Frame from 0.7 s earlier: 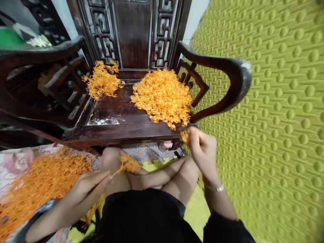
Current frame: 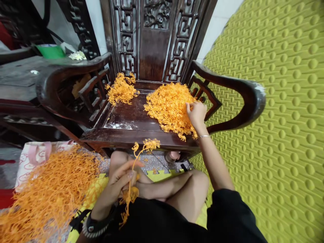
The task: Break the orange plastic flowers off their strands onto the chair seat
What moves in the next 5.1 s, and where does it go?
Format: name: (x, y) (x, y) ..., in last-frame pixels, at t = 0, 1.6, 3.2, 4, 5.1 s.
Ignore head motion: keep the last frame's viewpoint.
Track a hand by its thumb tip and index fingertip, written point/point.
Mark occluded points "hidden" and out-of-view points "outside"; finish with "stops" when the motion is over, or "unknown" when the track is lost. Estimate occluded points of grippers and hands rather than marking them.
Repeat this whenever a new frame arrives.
orange plastic flower strand: (133, 170) (147, 175) (127, 182) (130, 172) (139, 188)
left hand: (134, 170)/(142, 167) (150, 165)/(146, 178) (126, 185)/(125, 190) (125, 169)/(118, 185) (141, 176)/(141, 178)

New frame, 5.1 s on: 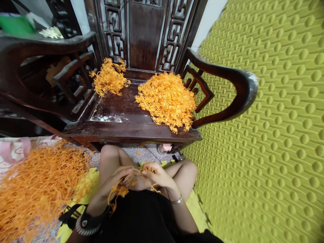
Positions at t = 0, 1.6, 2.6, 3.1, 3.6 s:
orange plastic flower strand: (129, 181) (127, 164) (129, 153) (134, 159) (131, 161)
left hand: (131, 169)/(131, 171) (131, 160)/(129, 159) (127, 147)/(129, 135) (130, 148)/(132, 139) (121, 150)/(123, 137)
right hand: (142, 170)/(148, 177) (186, 95)/(185, 106) (135, 159)/(135, 158) (139, 164)/(138, 155) (135, 159)/(135, 161)

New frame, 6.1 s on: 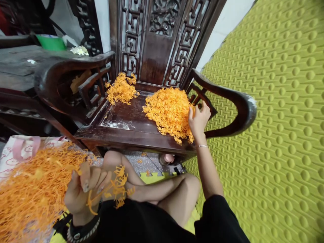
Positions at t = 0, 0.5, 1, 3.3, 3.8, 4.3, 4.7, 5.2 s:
orange plastic flower strand: (104, 187) (135, 182) (135, 179) (120, 192) (121, 203) (86, 164) (122, 162) (129, 177)
left hand: (76, 173)/(83, 187) (128, 181)/(133, 175) (136, 174)/(137, 168) (102, 159)/(98, 190) (87, 163)/(90, 202) (30, 150)/(59, 178) (103, 140)/(104, 159) (122, 147)/(115, 166)
right hand: (189, 109)/(192, 106) (137, 194)/(130, 171) (136, 186)/(138, 191) (133, 218)/(134, 223) (141, 228)/(146, 236) (163, 185)/(164, 200) (159, 162)/(154, 160) (147, 162)/(128, 172)

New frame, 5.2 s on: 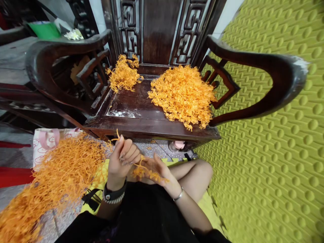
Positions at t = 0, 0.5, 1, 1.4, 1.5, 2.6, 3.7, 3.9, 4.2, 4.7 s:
orange plastic flower strand: (136, 164) (136, 172) (122, 162) (113, 153) (119, 150) (132, 161) (132, 165) (128, 173) (129, 179) (94, 167)
small bunch of orange plastic flowers: hidden hidden hidden hidden (155, 172) (157, 188) (159, 182) (157, 189) (161, 200) (178, 181)
left hand: (126, 135)/(121, 154) (104, 139)/(114, 160) (73, 149)/(78, 162) (85, 133)/(86, 151) (94, 132)/(94, 149) (112, 132)/(103, 140) (119, 140)/(112, 149) (114, 144)/(105, 153) (118, 149)/(107, 158) (65, 152)/(65, 168)
right hand: (154, 150)/(136, 159) (138, 169)/(134, 175) (150, 184)/(155, 197) (156, 168)/(150, 173) (154, 164)/(148, 168) (150, 191)/(159, 202) (149, 177)/(147, 183) (149, 188)/(151, 196) (155, 196)/(159, 207) (172, 178)/(172, 189)

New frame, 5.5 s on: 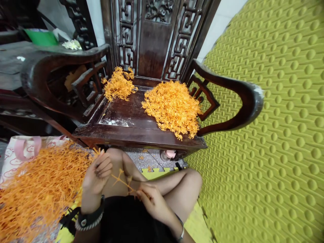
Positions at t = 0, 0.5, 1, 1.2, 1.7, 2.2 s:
orange plastic flower strand: (119, 180) (80, 173) (46, 168) hidden hidden hidden
small bunch of orange plastic flowers: (148, 196) (173, 194) hidden hidden hidden hidden
right hand: (136, 191)/(139, 203) (172, 181)/(171, 194) (160, 118)/(158, 121) (153, 114)/(157, 110) (153, 114)/(154, 112) (151, 115)/(154, 111)

